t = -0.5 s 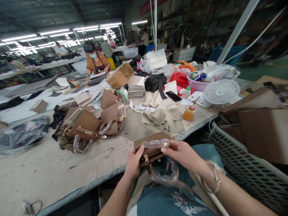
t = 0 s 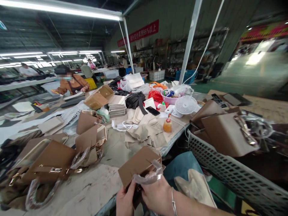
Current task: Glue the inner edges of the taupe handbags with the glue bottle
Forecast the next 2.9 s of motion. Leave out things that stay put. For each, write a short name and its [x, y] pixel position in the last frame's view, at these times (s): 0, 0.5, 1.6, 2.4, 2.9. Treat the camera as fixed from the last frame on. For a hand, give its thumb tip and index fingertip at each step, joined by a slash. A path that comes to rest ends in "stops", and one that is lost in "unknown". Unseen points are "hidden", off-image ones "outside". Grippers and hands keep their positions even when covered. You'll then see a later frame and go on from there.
taupe handbag with plastic-wrapped handles: [140, 169] [138, 176] [141, 180] [146, 180] [138, 181]
left hand: [134, 180]/[135, 179] [118, 170]/[123, 168] [129, 183]/[131, 181] outside/[136, 202] [145, 201]/[146, 201]
right hand: [141, 190]/[134, 181] [159, 158]/[161, 162] [156, 187]/[148, 177] [154, 177]/[153, 177] [146, 191]/[145, 188]

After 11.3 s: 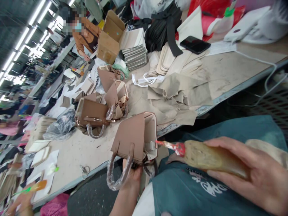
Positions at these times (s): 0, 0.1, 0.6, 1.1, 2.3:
amber glue bottle with red nozzle: [208, 157] [204, 166] [193, 172] [189, 175] [199, 175]
left hand: [135, 148]/[138, 142] [138, 155]/[136, 146] [142, 165]/[136, 154] [142, 166]/[136, 154] [141, 166]/[138, 155]
right hand: [212, 169]/[206, 145] [206, 180]/[197, 156] [193, 183]/[182, 164] [192, 187]/[181, 172] [210, 182]/[195, 167]

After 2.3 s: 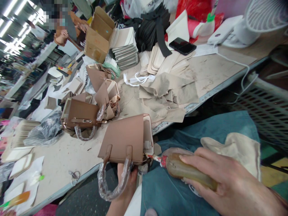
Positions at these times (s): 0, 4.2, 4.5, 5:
taupe handbag with plastic-wrapped handles: [126, 142] hidden hidden [136, 127]
amber glue bottle with red nozzle: [187, 169] [214, 88] [204, 77] [210, 79]
right hand: [195, 174]/[182, 162] [216, 94]/[210, 93] [202, 83]/[210, 77] [202, 95]/[224, 76]

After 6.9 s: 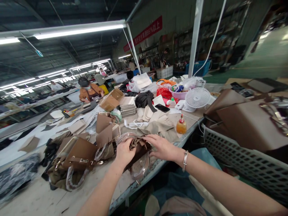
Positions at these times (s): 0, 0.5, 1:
left hand: [135, 145]/[136, 141] [142, 155]/[142, 143] [144, 149]/[145, 138]
right hand: [150, 156]/[142, 139] [149, 146]/[147, 147] [150, 146]/[147, 144]

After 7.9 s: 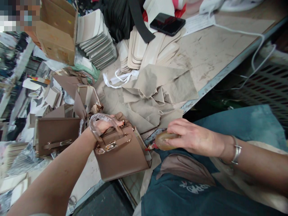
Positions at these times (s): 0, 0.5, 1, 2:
taupe handbag with plastic-wrapped handles: hidden [121, 153] [104, 148] [104, 147]
amber glue bottle with red nozzle: [167, 140] [166, 140] [165, 142] [150, 136]
right hand: [173, 143]/[167, 145] [172, 141]/[166, 143] [174, 142]/[164, 145] [158, 140]/[150, 141]

